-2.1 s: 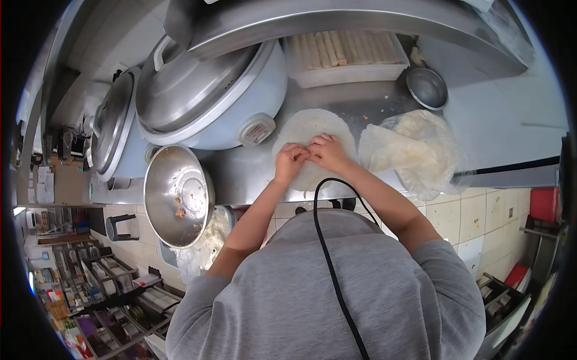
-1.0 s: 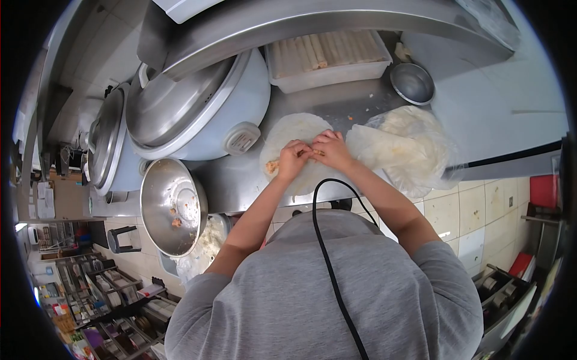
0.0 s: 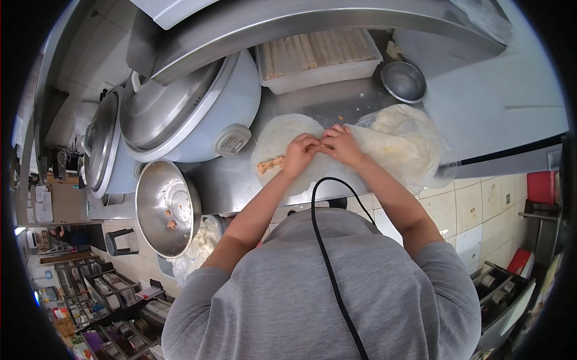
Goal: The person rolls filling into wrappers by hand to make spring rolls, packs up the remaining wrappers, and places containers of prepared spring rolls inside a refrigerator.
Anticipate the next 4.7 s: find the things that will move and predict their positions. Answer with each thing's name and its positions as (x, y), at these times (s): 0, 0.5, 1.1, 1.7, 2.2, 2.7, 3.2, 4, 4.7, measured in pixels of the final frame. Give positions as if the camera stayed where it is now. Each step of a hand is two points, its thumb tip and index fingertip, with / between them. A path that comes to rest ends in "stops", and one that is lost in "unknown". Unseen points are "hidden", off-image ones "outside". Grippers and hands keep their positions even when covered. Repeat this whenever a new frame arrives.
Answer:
orange meat filling: (283, 161) (285, 160) (285, 162) (291, 157) (294, 155) (290, 157) hidden hidden hidden
left hand: (320, 150)/(318, 143) (319, 149)/(317, 144) (270, 133)/(279, 129) (194, 185)/(184, 177) (292, 162)/(288, 136) (265, 172)/(261, 156) (262, 162)/(256, 161) (267, 169)/(264, 161) (278, 137)/(280, 135)
right hand: (324, 152)/(325, 146) (327, 146)/(327, 143) (281, 141)/(275, 133) (314, 149)/(313, 142) (314, 156)/(309, 142) (322, 178)/(317, 173) (304, 134)/(305, 129) (302, 157)/(301, 151) (265, 177)/(261, 167)

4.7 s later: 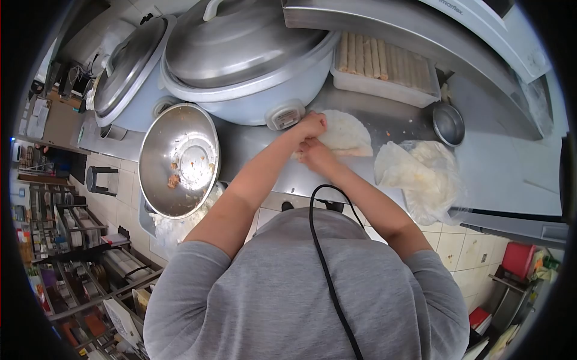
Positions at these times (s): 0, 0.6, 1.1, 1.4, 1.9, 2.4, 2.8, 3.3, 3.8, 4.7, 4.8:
spring roll wrapper / spring roll: (335, 148) (331, 154) (345, 155) (347, 156) (334, 158) (341, 156) (337, 155) (341, 149) (341, 143) (355, 156) (355, 157)
left hand: (322, 129)/(324, 127) (321, 131)/(322, 128) (338, 130)/(335, 126) (339, 131)/(335, 126) (309, 163)/(313, 147) (302, 155)/(298, 150) (320, 155)/(319, 150) (322, 157)/(326, 142) (320, 167)/(323, 147) (326, 161)/(329, 151) (326, 161)/(329, 151)
right hand: (302, 163)/(301, 151) (335, 161)/(337, 150) (354, 163)/(356, 152) (363, 163)/(363, 156) (336, 161)/(339, 154) (364, 160)/(367, 153) (338, 156)/(338, 150) (346, 156)/(340, 144) (360, 158)/(357, 144) (418, 131)/(428, 122) (434, 128)/(448, 124)

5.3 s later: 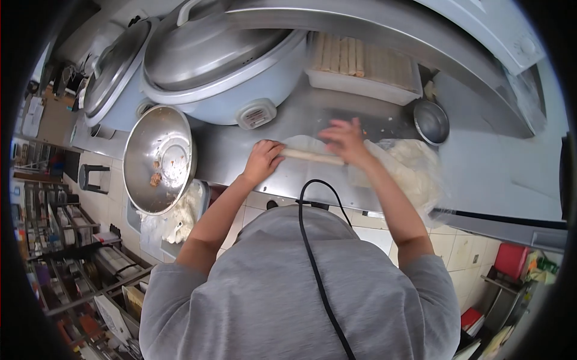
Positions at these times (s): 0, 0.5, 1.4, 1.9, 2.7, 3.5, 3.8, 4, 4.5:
spring roll wrapper / spring roll: (305, 155) (291, 152) (307, 145) (309, 138) (327, 137) (284, 142) (284, 146) (276, 163) (271, 174)
left hand: (282, 159)/(283, 146) (280, 157)/(281, 148) (299, 159)/(302, 144) (299, 144)/(305, 135) (332, 150)/(332, 138) (313, 143)/(306, 148) (314, 150)/(306, 157) (311, 148)/(303, 155) (311, 153)/(316, 156)
right hand: (323, 149)/(323, 136) (291, 169)/(277, 142) (323, 159)/(319, 149) (324, 147)/(321, 138) (327, 143)/(329, 134) (279, 184)/(293, 144) (281, 190)/(294, 145) (282, 202)/(291, 153) (283, 203)/(285, 149)

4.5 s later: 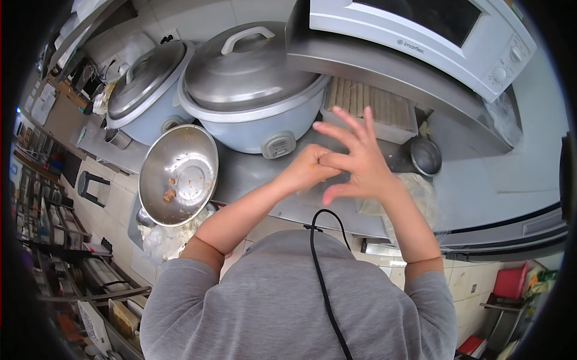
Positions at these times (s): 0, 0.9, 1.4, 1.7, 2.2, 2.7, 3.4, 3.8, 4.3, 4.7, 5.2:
spring roll wrapper / spring roll: (309, 183) (303, 174) (298, 156) (303, 157) (310, 172) (313, 170) (383, 116) hidden hidden hidden hidden
loose spring roll wrappers: (371, 205) (371, 205) (371, 205) (371, 205) (371, 205) (371, 205) (371, 205) (371, 205) (371, 205) (371, 205) (384, 200)
left hand: (339, 169)/(341, 173) (319, 155)/(319, 148) (319, 157)/(316, 163) (320, 160)/(314, 163) (326, 153)/(324, 159) (271, 168)/(271, 164) (233, 209)/(236, 207) (165, 227)/(174, 223) (167, 223)/(159, 217) (150, 212)/(156, 208) (251, 178)/(245, 166)
right hand: (322, 201)/(325, 161) (304, 156)/(299, 148) (299, 175)/(303, 153) (302, 189)/(310, 158) (321, 158)/(327, 143) (317, 184)/(316, 166) (385, 96)/(382, 98) (378, 101)/(379, 99) (400, 144)/(401, 140) (417, 193)/(422, 187) (379, 206)/(385, 200)

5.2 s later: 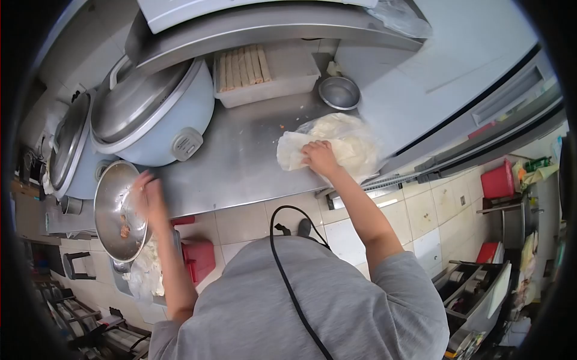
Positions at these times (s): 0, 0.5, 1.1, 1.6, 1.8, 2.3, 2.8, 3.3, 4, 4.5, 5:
loose spring roll wrappers: (302, 150) (340, 96) (371, 138) (334, 136) (334, 142) (337, 145) (335, 145) hidden hidden hidden hidden
clear plastic bag of wrappers: (345, 147) (345, 147) (342, 148) (350, 134) (350, 140) (350, 145) (349, 150) (344, 154) (345, 150) stops
left hand: (158, 183)/(148, 175) (344, 91)/(338, 84) (336, 139)/(331, 135) (372, 162)/(366, 152) (367, 191)/(363, 179) (367, 195)/(367, 185) (363, 200)/(363, 191) (352, 216)/(357, 206) (346, 194)/(372, 199) (366, 192)/(362, 188) (356, 176)/(355, 173)
right hand: (303, 158)/(306, 150) (364, 98)/(358, 91) (370, 138)/(364, 123) (337, 135)/(337, 128) (349, 134)/(352, 130) (334, 160)/(332, 153) (341, 156)/(344, 149) (369, 180)/(380, 170) (335, 211)/(336, 203) (364, 187)/(375, 175) (363, 175)/(364, 175)

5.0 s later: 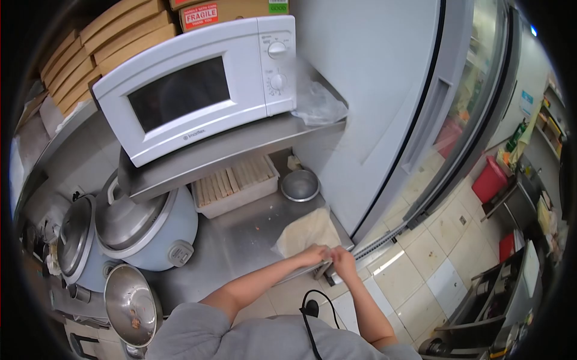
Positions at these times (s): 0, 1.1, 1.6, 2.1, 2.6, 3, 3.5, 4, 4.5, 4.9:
small steel bowl: (300, 185) (300, 185) (300, 185) (300, 185) (297, 185) (310, 202) (296, 187) (148, 291) (132, 305) (123, 299)
plastic container of spring rolls: (235, 184) (235, 184) (235, 184) (235, 184) (238, 192) (244, 195) (246, 224) (245, 230) stops
clear plastic bag of wrappers: (308, 236) (306, 230) (285, 174) hidden hidden hidden hidden hidden hidden hidden
left hand: (329, 255)/(328, 252) (315, 237)/(312, 225) (253, 228)/(250, 222) (220, 227)/(219, 226) (198, 205)/(200, 207) (223, 224)/(225, 224) (241, 272)/(241, 273) (224, 294)/(226, 293) (194, 320)/(197, 318) (210, 303)/(214, 303)
right hand: (332, 253)/(333, 252) (320, 243)/(322, 233) (311, 159)/(308, 154) (278, 161)/(281, 157) (305, 203)/(303, 201) (322, 220)/(319, 219) (322, 205)/(317, 205) (186, 285)/(182, 286) (143, 316)/(143, 316) (185, 259)/(186, 253)

